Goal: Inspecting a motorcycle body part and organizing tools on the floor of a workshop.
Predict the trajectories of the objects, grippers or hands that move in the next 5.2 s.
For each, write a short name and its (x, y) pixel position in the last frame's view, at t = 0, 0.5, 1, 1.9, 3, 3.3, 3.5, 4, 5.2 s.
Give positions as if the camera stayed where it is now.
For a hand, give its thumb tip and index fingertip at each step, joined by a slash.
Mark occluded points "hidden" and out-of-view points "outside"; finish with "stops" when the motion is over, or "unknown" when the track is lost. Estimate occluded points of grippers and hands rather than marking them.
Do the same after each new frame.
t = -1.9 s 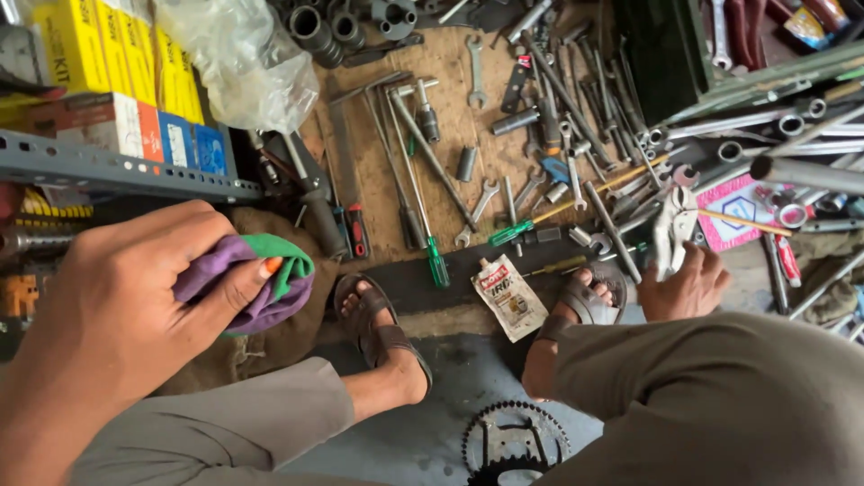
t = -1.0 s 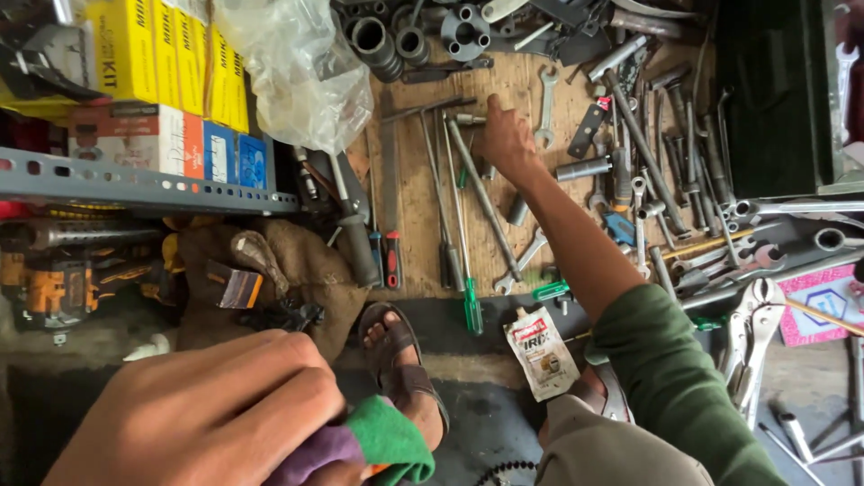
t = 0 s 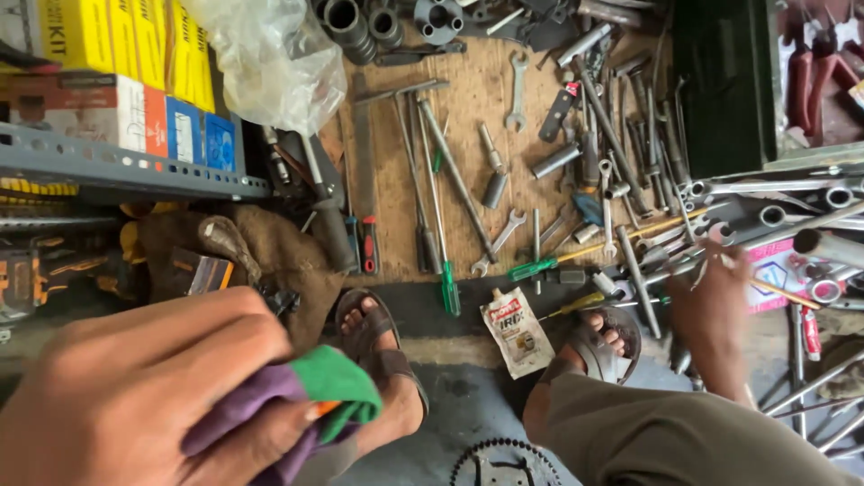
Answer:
purple and green cloth: (290, 412) (350, 415) (345, 404) (358, 399) (347, 410) (342, 427) (335, 403) (329, 356) (346, 343)
long steel rod: (458, 180) (458, 180) (458, 180) (458, 180) (458, 180) (458, 180) (458, 180) (475, 186) (497, 181)
small metal bit: (490, 149) (455, 146) hidden hidden hidden hidden hidden hidden hidden
left hand: (308, 398)/(264, 373) (344, 422)/(306, 374) (339, 418)/(296, 371) (352, 423)/(317, 360) (356, 415)/(301, 389) (358, 426)/(302, 400) (349, 399)/(294, 382) (349, 349)/(288, 344) (336, 345)/(307, 311)
right hand: (662, 271)/(696, 249) (450, 152)/(434, 129) (477, 168)/(480, 161) (515, 222)/(475, 180) (566, 285)/(571, 268) (687, 324)/(699, 307) (706, 315)/(731, 294) (518, 237)/(531, 233) (528, 158)/(537, 133)

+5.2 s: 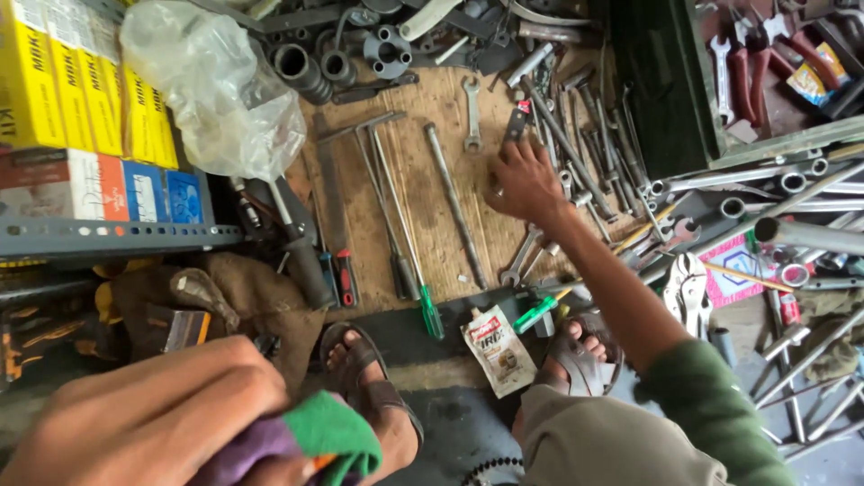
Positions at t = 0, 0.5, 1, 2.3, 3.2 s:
purple and green cloth: (304, 443) (282, 424) (286, 393) (351, 457) (340, 459)
left hand: (291, 450)/(259, 415) (305, 405)/(278, 375) (297, 378)/(278, 350) (363, 452)/(327, 425) (353, 446)/(315, 421)
right hand: (492, 184)/(497, 158) (583, 248)/(582, 231) (490, 246)/(513, 214) (638, 285)/(637, 246) (599, 281)/(605, 276)

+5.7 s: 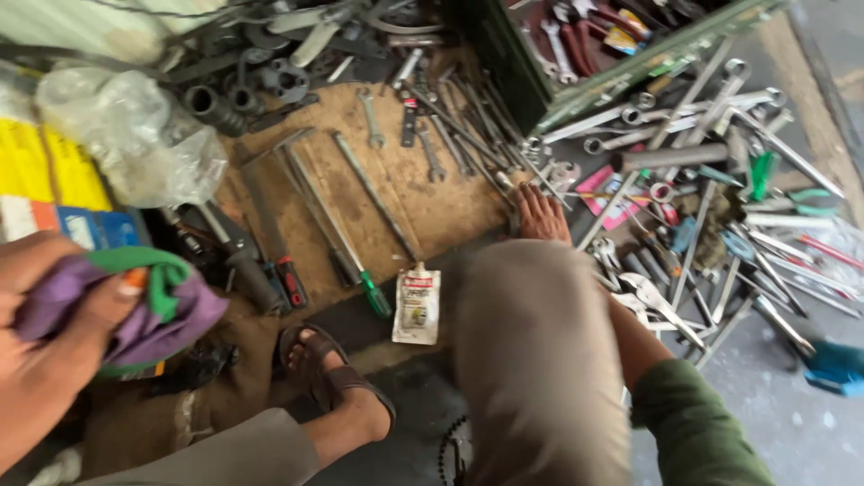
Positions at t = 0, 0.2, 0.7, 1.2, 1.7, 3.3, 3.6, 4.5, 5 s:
purple and green cloth: (128, 304) (125, 305) (157, 295) (165, 294) (141, 312) hidden hidden (160, 367) (176, 372)
long dark steel bar: (459, 130) (459, 130) (459, 130) (459, 130) (459, 130) (431, 117) (424, 114) (419, 80) (419, 80)
left hand: (92, 288)/(72, 299) (149, 273)/(122, 289) (178, 275)/(140, 276) (178, 286)/(139, 280) (152, 303)/(114, 295) unknown
right hand: (505, 230)/(519, 187) (502, 238)/(524, 191) (497, 211)/(489, 186) (513, 207)/(512, 189) (475, 173)/(474, 163) (415, 147)/(416, 134) (402, 120)/(412, 116) (518, 32)/(515, 34) outside

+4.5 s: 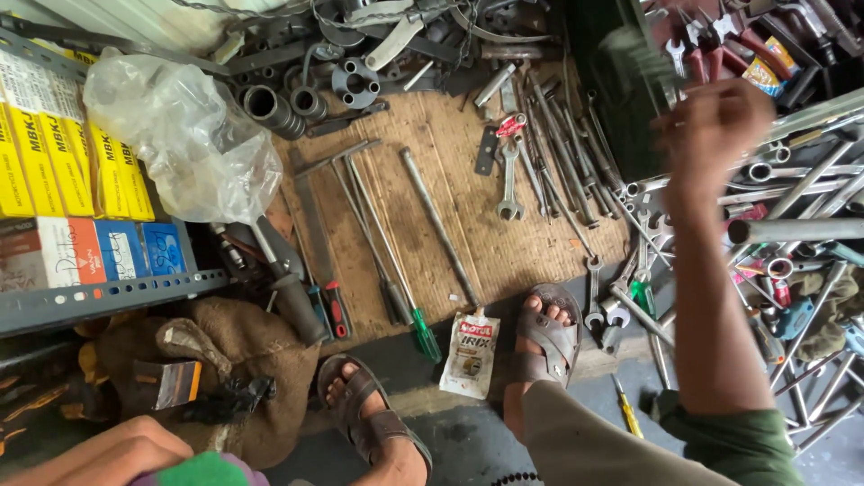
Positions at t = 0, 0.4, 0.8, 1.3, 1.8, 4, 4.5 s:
long steel rod: (441, 227) (441, 227) (441, 227) (441, 227) (441, 227) (566, 115) (555, 141)
chrome tube socket: (494, 85) (494, 85) (494, 85) (482, 87) (549, 35) hidden hidden
left hand: outside/(189, 473) outside/(198, 479) outside/(199, 480) (171, 485)/(188, 468) outside/(194, 470) unknown
right hand: (695, 92)/(690, 95) (765, 30)/(766, 36) unknown

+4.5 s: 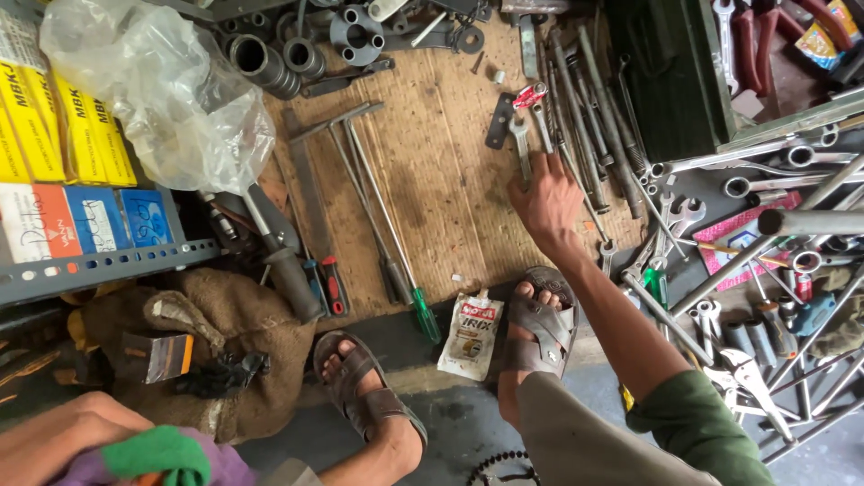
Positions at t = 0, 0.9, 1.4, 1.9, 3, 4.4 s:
long green-handled screwdriver: (412, 277) (390, 291) stops
T-handle socket wrench: (360, 208) (343, 218) (339, 213) (326, 219) stops
T-handle socket wrench: (373, 208) (350, 217) (344, 213) (346, 216) (338, 216) (338, 216)
open-end spanner: (522, 151) (450, 202) stops
right hand: (518, 176)/(534, 159) (371, 288)/(391, 268) (352, 268)/(368, 269) (358, 256)/(373, 251) (358, 240)/(366, 231) (382, 239)/(388, 233)

